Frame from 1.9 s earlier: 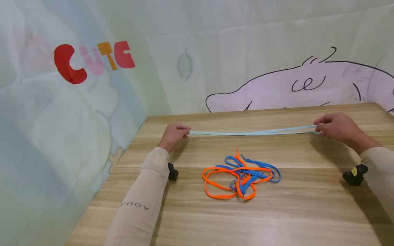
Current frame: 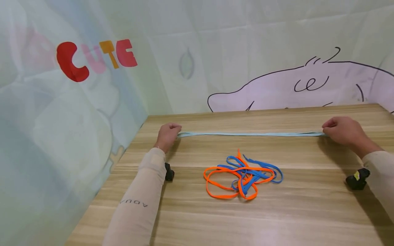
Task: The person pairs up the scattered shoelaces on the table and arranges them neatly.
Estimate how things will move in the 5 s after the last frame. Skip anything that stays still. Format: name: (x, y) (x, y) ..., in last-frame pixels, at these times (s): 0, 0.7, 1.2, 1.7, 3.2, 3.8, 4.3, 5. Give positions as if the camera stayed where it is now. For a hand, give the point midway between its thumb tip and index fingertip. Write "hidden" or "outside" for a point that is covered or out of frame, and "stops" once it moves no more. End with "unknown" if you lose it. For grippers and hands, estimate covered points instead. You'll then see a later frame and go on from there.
left hand: (174, 127) (194, 133) (206, 144) (213, 149) (223, 162) (224, 171) stops
right hand: (315, 129) (292, 132) (271, 139) (260, 143) (251, 151) (252, 161) (259, 166) (255, 162)

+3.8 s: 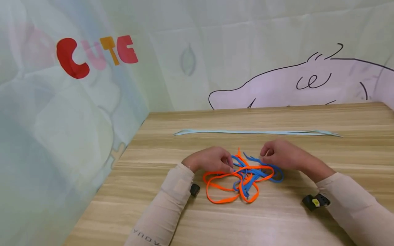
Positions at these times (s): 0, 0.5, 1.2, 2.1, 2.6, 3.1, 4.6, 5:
blue shoelace: (251, 174) (251, 174) (252, 173) (250, 172) (250, 172) (249, 173) (258, 137) (262, 132)
left hand: (224, 169) (225, 172) (226, 169) (226, 154) (240, 155) (237, 164) (192, 128) (182, 125)
right hand: (252, 159) (259, 165) (255, 160) (248, 160) (243, 163) (241, 160) (256, 145) (262, 141)

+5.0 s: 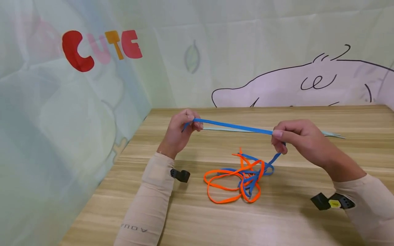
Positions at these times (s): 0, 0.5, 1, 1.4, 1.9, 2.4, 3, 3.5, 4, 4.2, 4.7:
blue shoelace: (266, 132) (270, 126) (270, 123) (267, 118) (266, 116) (265, 115) (262, 113) (262, 110) (262, 110) (261, 110) (259, 113)
left hand: (187, 122) (184, 118) (178, 116) (173, 115) (172, 113) (167, 111) (163, 113) stops
right hand: (266, 140) (276, 135) (286, 131) (294, 127) (298, 124) (311, 124) (317, 120) (323, 115) (329, 117) (328, 117) (323, 116)

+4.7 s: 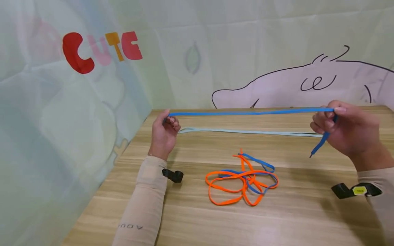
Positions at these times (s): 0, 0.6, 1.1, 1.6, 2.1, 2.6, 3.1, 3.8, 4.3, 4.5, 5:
blue shoelace: (259, 113) (257, 118) (258, 119) (260, 121) (261, 125) (262, 131) (261, 135) (258, 142) (258, 145) stops
left hand: (163, 115) (163, 119) (164, 118) (172, 120) (175, 126) (178, 131) (178, 133) (177, 137) (175, 139) stops
right hand: (322, 117) (319, 122) (321, 121) (320, 120) (318, 126) (317, 130) (316, 132) (315, 140) (316, 143) (317, 144) (319, 147)

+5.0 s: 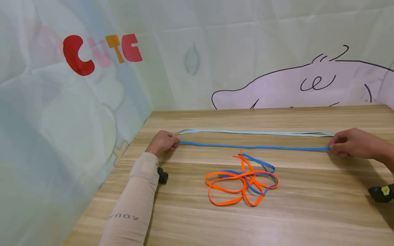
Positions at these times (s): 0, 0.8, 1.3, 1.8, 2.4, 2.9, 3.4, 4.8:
left hand: (172, 142) (168, 139) (168, 136) (173, 132) (181, 134) (191, 134) (200, 135) (220, 143)
right hand: (319, 147) (324, 140) (323, 138) (307, 138) (284, 142) (271, 145) (262, 147) (254, 165)

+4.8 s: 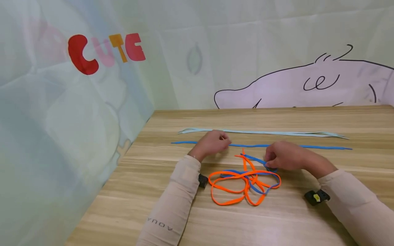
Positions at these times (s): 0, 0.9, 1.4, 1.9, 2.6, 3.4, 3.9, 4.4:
blue shoelace: (268, 172) (267, 170) (269, 170) (267, 170) (263, 167) (259, 158) (264, 152) (273, 150)
left hand: (222, 142) (230, 146) (243, 149) (245, 148) (245, 149) (228, 131) (210, 120) (199, 115)
right hand: (257, 164) (256, 160) (252, 154) (251, 153) (249, 150) (251, 144) (255, 140) (258, 140)

